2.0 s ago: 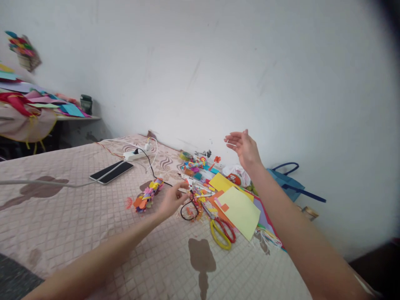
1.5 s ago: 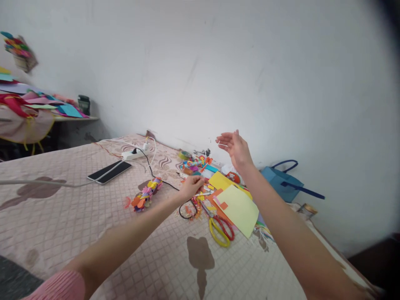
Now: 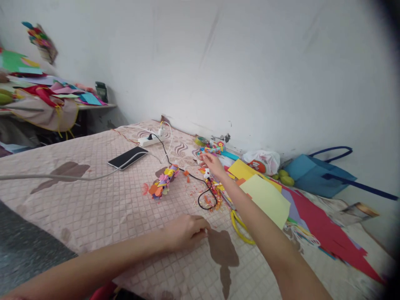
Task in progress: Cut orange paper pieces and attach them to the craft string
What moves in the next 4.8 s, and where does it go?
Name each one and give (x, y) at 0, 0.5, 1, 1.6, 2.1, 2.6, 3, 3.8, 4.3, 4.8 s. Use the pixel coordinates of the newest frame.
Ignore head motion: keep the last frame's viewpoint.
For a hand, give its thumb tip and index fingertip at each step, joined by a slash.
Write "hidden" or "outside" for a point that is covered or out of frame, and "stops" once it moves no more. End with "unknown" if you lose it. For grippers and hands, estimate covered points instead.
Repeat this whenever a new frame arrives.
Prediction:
red and yellow handled scissors: (239, 223) (239, 223) (239, 223) (239, 223) (239, 223) (239, 223) (239, 223) (245, 220) (265, 212) (279, 217)
left hand: (206, 236)/(210, 237) (231, 196)/(228, 197) (226, 202)/(215, 211) (234, 223)/(229, 228) (238, 226)/(224, 239) (231, 220)/(220, 222) (230, 228)/(240, 223) (211, 189)/(207, 193) (213, 191)/(210, 193) (227, 225)/(220, 226)
right hand: (202, 156)/(200, 157) (243, 194)/(232, 197) (249, 205)/(246, 205) (237, 217)/(236, 226) (237, 220)/(229, 211) (255, 209)/(254, 212) (234, 219)/(230, 214) (240, 220)/(244, 213) (258, 211)/(266, 210) (275, 215)/(281, 216)

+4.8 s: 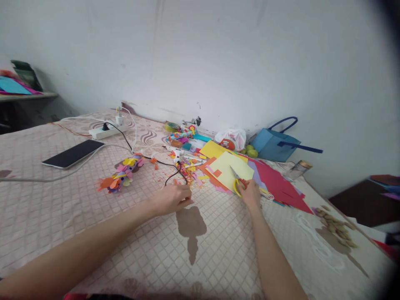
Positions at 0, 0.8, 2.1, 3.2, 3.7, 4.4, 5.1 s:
small orange paper piece: hidden (217, 174) (194, 185) (194, 186) (191, 188) (195, 190) (193, 192)
left hand: (192, 201)/(186, 203) (195, 204)/(194, 207) (194, 190)/(191, 190) (195, 188)/(191, 187) (196, 189)/(191, 194) (196, 190)/(190, 195) (198, 196)/(192, 200)
right hand: (240, 184)/(245, 183) (218, 175)/(219, 179) (197, 190)/(197, 189) (196, 189)/(196, 191) (196, 189)/(197, 192) (205, 184)/(196, 191) (197, 190)/(197, 196)

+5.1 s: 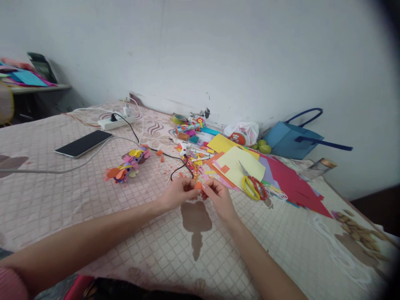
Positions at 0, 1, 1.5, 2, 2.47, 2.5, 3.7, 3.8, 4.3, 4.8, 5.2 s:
red and yellow handled scissors: (251, 183) (251, 183) (251, 183) (251, 183) (251, 183) (251, 183) (245, 169) (230, 178) (194, 203) stops
small orange paper piece: (199, 187) (199, 188) (200, 186) (200, 185) (197, 192) (197, 192) (186, 163) (186, 162) (182, 159) (182, 159) (185, 161)
left hand: (204, 191)/(198, 195) (204, 190)/(200, 197) (203, 189)/(195, 193) (200, 186)/(194, 190) (201, 188)/(197, 188) (201, 189)/(198, 189) (183, 163)/(183, 163) (183, 162)/(183, 163) (179, 159)/(179, 160) (178, 158)/(179, 158) (184, 160)/(183, 163)
right hand: (203, 185)/(203, 191) (202, 185)/(203, 191) (207, 182)/(204, 189) (199, 188)/(200, 194) (199, 189)/(200, 195) (199, 189)/(200, 194) (238, 172)/(240, 174) (222, 179)/(224, 181) (206, 189)/(182, 210) stops

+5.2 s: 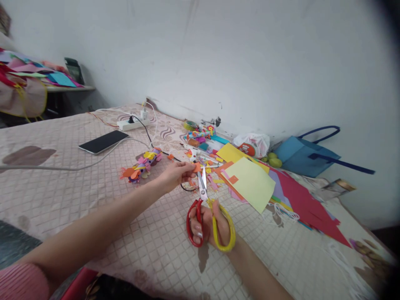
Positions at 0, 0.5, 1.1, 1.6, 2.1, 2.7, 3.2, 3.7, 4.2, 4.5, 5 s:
red and yellow handled scissors: (208, 212) (210, 213) (210, 213) (211, 213) (231, 199) (262, 193) stops
small orange paper piece: (197, 167) (198, 169) (197, 168) (198, 170) (199, 173) (202, 179) (204, 185) (207, 204) (216, 197) (211, 199) (210, 193)
left hand: (196, 167)/(194, 170) (198, 168)/(196, 171) (197, 169)/(195, 172) (199, 171)/(196, 174) (201, 173)/(195, 176) (204, 179)/(197, 181) (207, 184)/(200, 187) (213, 202)/(207, 206) (200, 206)/(194, 207) (211, 201)/(205, 201) (212, 197)/(206, 196)
right hand: (217, 199)/(193, 217) (218, 199)/(200, 218) (217, 201)/(201, 220) (217, 200)/(202, 219) (234, 189)/(220, 203) (230, 201)/(229, 196) (285, 193)/(286, 194) (209, 197)/(210, 203) (218, 191)/(218, 197) (211, 195)/(212, 200) (212, 195)/(212, 197)

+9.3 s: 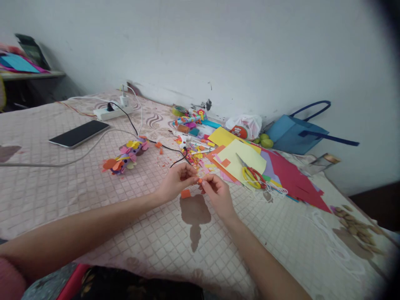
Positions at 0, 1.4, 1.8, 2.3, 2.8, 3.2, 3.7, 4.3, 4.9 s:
small orange paper piece: (200, 181) (200, 184) (199, 183) (197, 180) (196, 179) (186, 177) hidden hidden hidden
small orange paper piece: (186, 193) (186, 193) (186, 193) (186, 193) (186, 193) (184, 193) (196, 179) (200, 183) (201, 182)
left hand: (201, 180)/(196, 176) (204, 185)/(196, 188) (203, 185)/(197, 189) (202, 180)/(195, 186) (197, 176)/(191, 182) (183, 174)/(179, 181) (197, 182)/(196, 179) (200, 184)/(202, 182) (201, 182)/(198, 182)
right hand: (202, 181)/(201, 183) (205, 179)/(202, 185) (202, 181)/(203, 187) (200, 183)/(199, 188) (199, 184)/(197, 190) (194, 197)/(187, 195) (198, 182)/(199, 185) (203, 181)/(204, 184) (203, 181)/(204, 184)

